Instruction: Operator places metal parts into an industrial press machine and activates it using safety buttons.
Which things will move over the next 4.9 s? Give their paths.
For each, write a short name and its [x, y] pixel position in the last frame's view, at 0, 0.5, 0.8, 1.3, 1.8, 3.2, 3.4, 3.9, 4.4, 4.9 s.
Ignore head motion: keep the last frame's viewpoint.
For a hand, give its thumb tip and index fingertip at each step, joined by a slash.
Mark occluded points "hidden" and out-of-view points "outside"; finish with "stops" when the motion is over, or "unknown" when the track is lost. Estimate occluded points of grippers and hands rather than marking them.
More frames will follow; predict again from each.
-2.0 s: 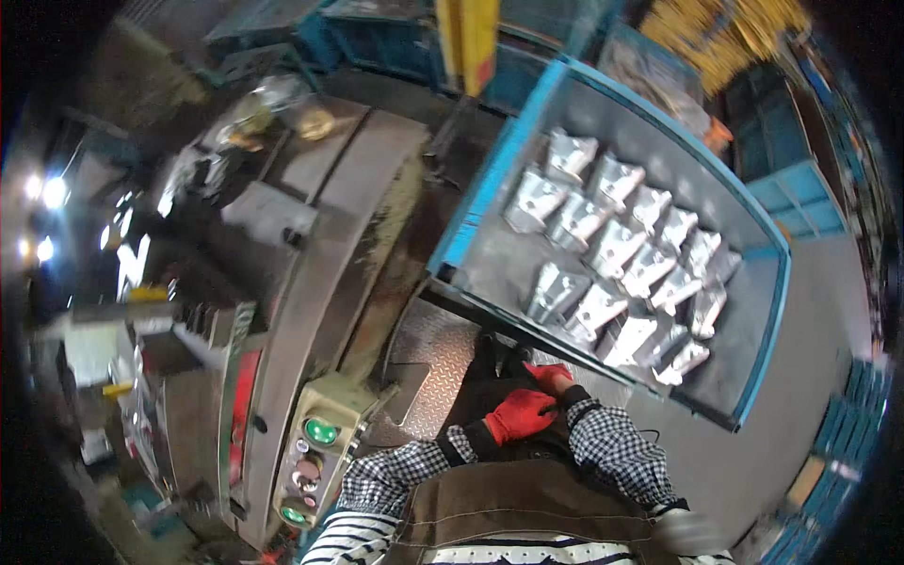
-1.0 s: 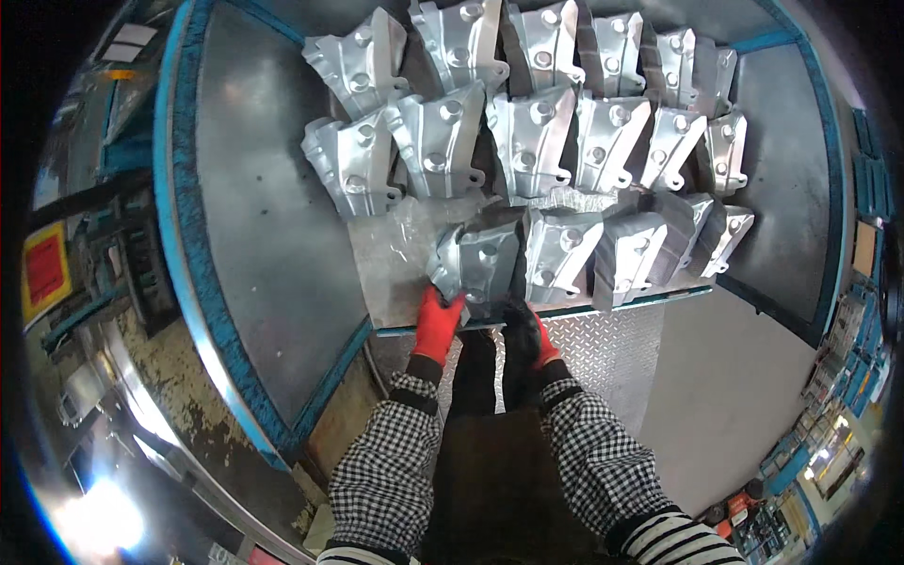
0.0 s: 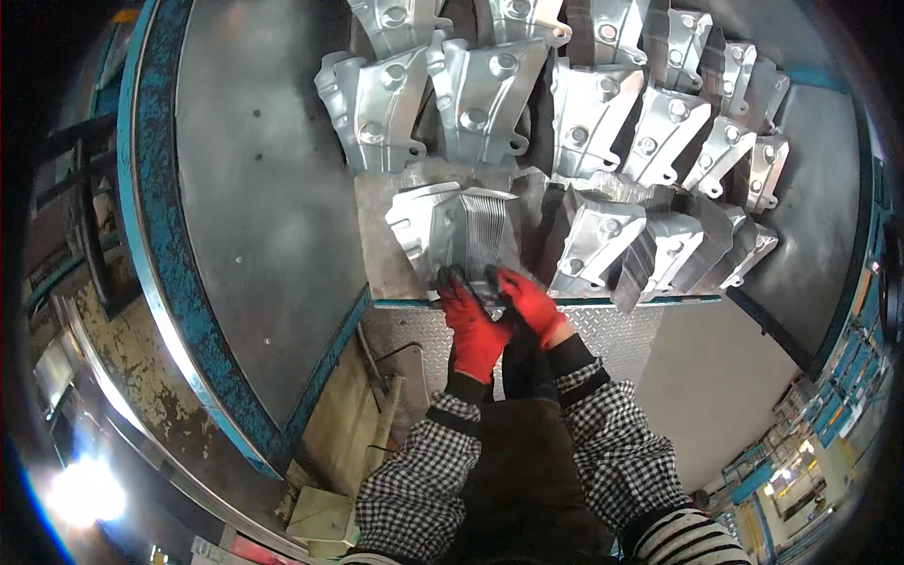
stack of stamped metal brackets: [455, 240] [455, 234] [441, 255] [405, 272] [430, 273] [443, 434] [449, 500] [287, 564] [154, 489] [148, 506]
left hand: [507, 307]/[454, 271] [476, 295]/[428, 267] [444, 321]/[404, 279] [404, 324]/[371, 292] [404, 323]/[391, 291] [401, 478]/[408, 460] [419, 535]/[423, 521] outside [185, 505]/[177, 499] [181, 501]/[170, 490]
right hand: [492, 284]/[491, 267] [446, 215]/[446, 177] [449, 281]/[411, 216] [390, 283]/[373, 230] [405, 271]/[424, 233] [440, 439]/[447, 400] [450, 522]/[458, 476] [252, 549]/[251, 511] [146, 480]/[141, 459] [139, 498]/[116, 475]

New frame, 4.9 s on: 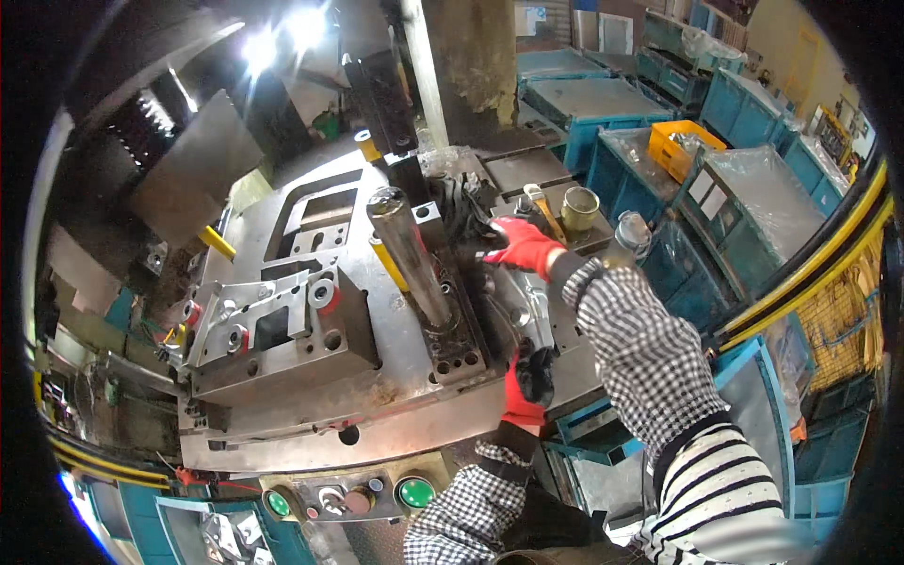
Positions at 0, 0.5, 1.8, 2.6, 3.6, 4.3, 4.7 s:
stamped metal bracket: hidden hidden hidden [563, 308] [269, 293] [260, 302] [260, 302]
left hand: [518, 358]/[528, 348] [444, 530]/[440, 505] [308, 500]/[313, 493] [260, 505]/[244, 505] [267, 504]/[258, 502] [287, 499]/[273, 483] [291, 504]/[274, 484]
right hand: [477, 263]/[484, 225] [493, 481]/[491, 460] [527, 350]/[567, 329] [590, 375]/[601, 353] [301, 265]/[299, 266] [316, 446]/[314, 392] [414, 495]/[438, 457]

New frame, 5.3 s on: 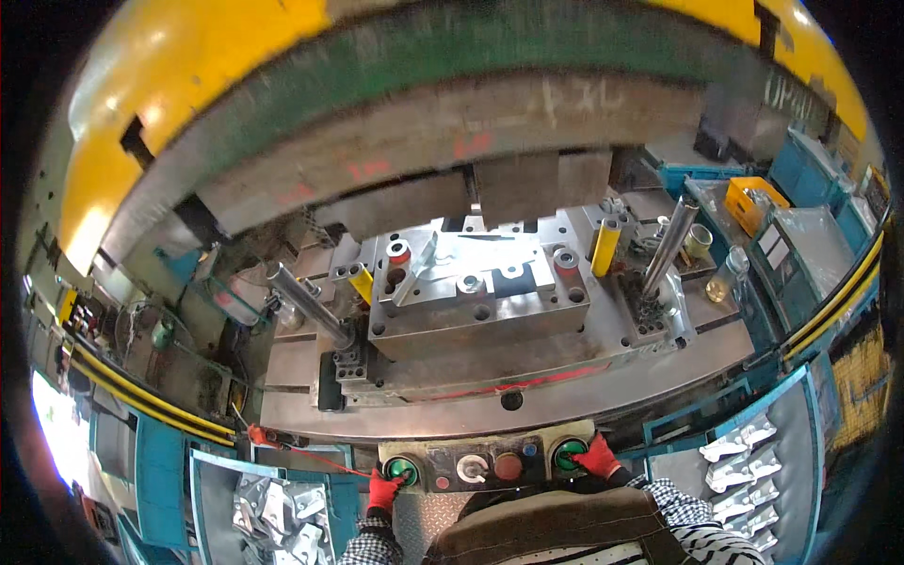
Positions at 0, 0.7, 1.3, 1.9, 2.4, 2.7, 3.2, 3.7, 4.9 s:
stamped metal bracket: [477, 258] [468, 260] [459, 261] [463, 251] [439, 449] [471, 427] [464, 437] stops
stamped metal bracket: hidden hidden hidden hidden hidden [684, 299] [632, 363] [498, 241] [472, 270]
left hand: [400, 476]/[377, 457] [393, 475]/[377, 461] [419, 262]/[406, 242] [390, 254]/[386, 227] [381, 460]/[380, 444] [427, 447]/[419, 432] [427, 453]/[415, 442] [388, 481]/[374, 471] [399, 478]/[380, 465]
right hand: [563, 458]/[581, 430] [556, 459]/[573, 430] [579, 448]/[592, 432] [672, 344]/[685, 333] [676, 310]/[685, 305] [700, 311]/[701, 306] [673, 369]/[669, 347] [535, 227]/[523, 226] [560, 461]/[582, 431]

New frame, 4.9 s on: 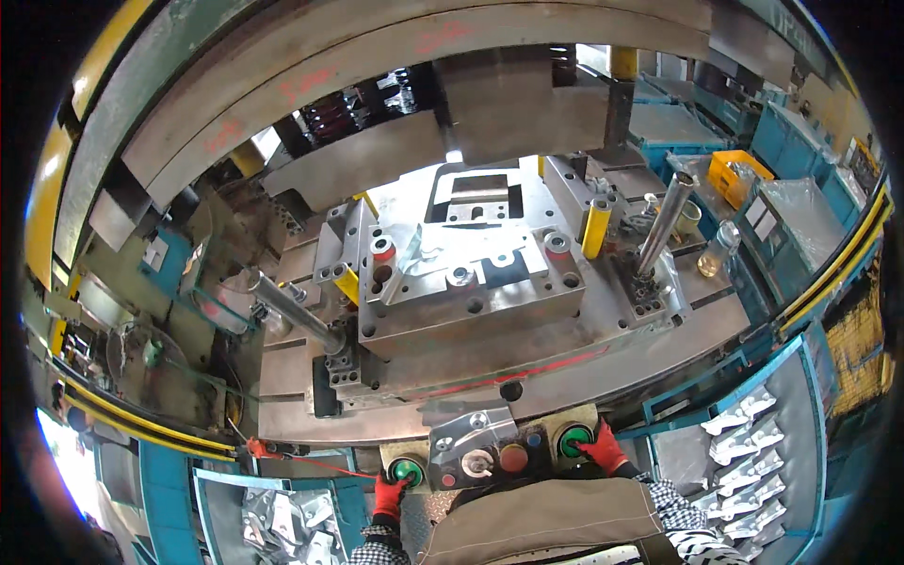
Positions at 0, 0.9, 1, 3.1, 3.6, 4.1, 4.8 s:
stamped metal bracket: [466, 253] hidden hidden [482, 414] [482, 417] [477, 422] [470, 428]
left hand: [406, 474]/[386, 462] [404, 474]/[384, 462] [404, 474]/[384, 461] [438, 447]/[422, 435] [436, 446]/[418, 431] [434, 439]/[422, 424] [427, 445]/[407, 430]
right hand: [570, 446]/[591, 413] [569, 442]/[593, 412] [569, 442]/[593, 412] [673, 282]/[675, 278] [673, 278]/[676, 273] [704, 283]/[708, 271] [589, 267]/[573, 251]

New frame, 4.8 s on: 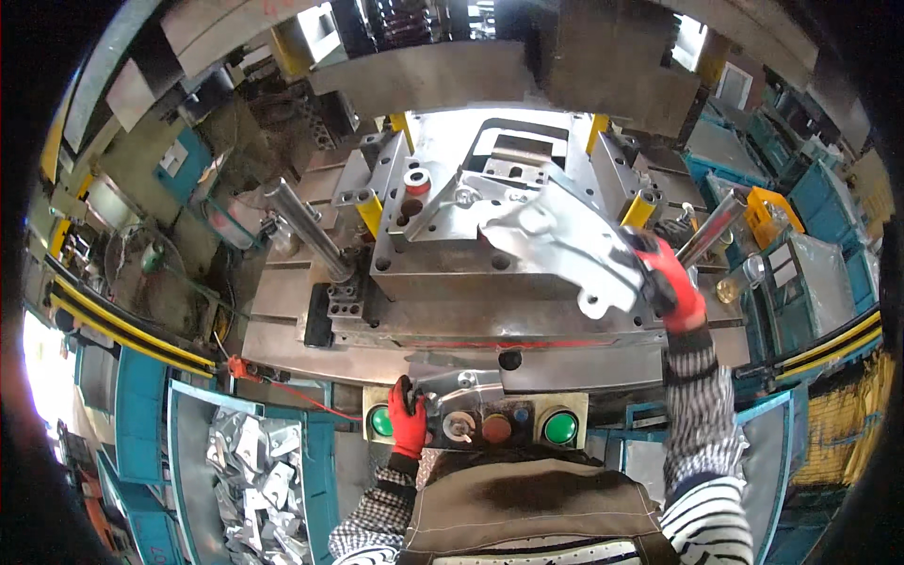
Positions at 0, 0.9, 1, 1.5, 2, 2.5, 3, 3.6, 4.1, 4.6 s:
stamped metal bracket: [568, 240] [501, 205] [501, 205] [501, 205] [501, 205] [501, 205] [501, 205] [496, 192] [424, 335] [461, 387]
left hand: [415, 396]/[399, 377] [359, 417]/[334, 406] [365, 414]/[338, 400] [383, 421]/[372, 409] [382, 419]/[366, 403] [382, 419]/[369, 403] [377, 329]/[371, 316] [461, 168]/[449, 144] [340, 345]/[339, 321] [418, 402]/[406, 387]
right hand: [632, 258]/[619, 238] [530, 196]/[538, 161] [539, 252]/[544, 211] [557, 435]/[579, 407] [555, 433]/[579, 408] [555, 434]/[579, 410] [559, 436]/[575, 407] [641, 419]/[655, 408] [684, 304]/[697, 302] [696, 294]/[708, 292]

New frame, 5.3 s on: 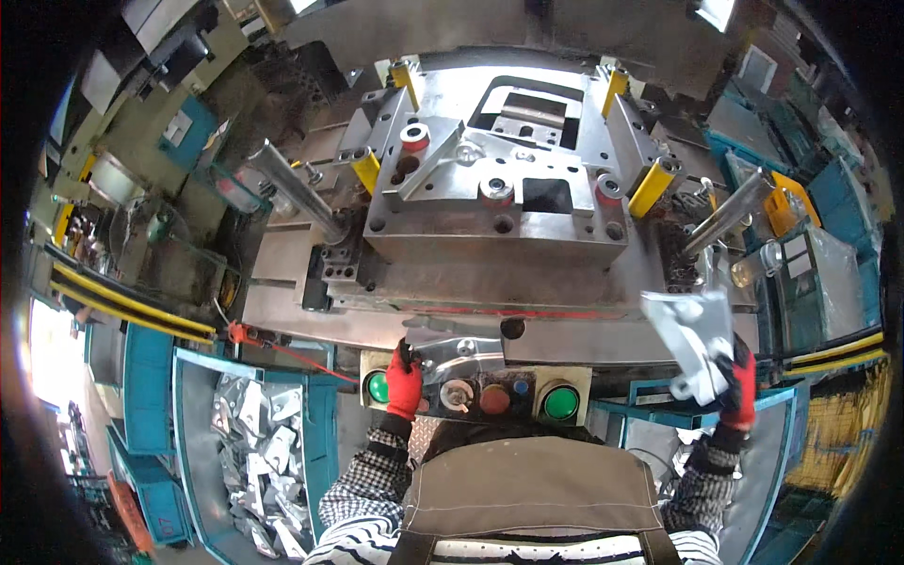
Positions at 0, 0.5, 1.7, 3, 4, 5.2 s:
stamped metal bracket: [692, 336] [532, 148] [502, 165] [502, 165] [495, 141] [455, 361]
left hand: [411, 360]/[400, 337] [367, 388]/[349, 371] [379, 388]/[360, 370] [368, 377]/[361, 361] [401, 135]/[390, 107] [410, 373]/[400, 352]
right hand: [713, 350]/[717, 326] [573, 134]/[560, 129] [555, 404]/[576, 375] [558, 401]/[570, 371] [702, 327]/[712, 321] [744, 375]/[740, 357]

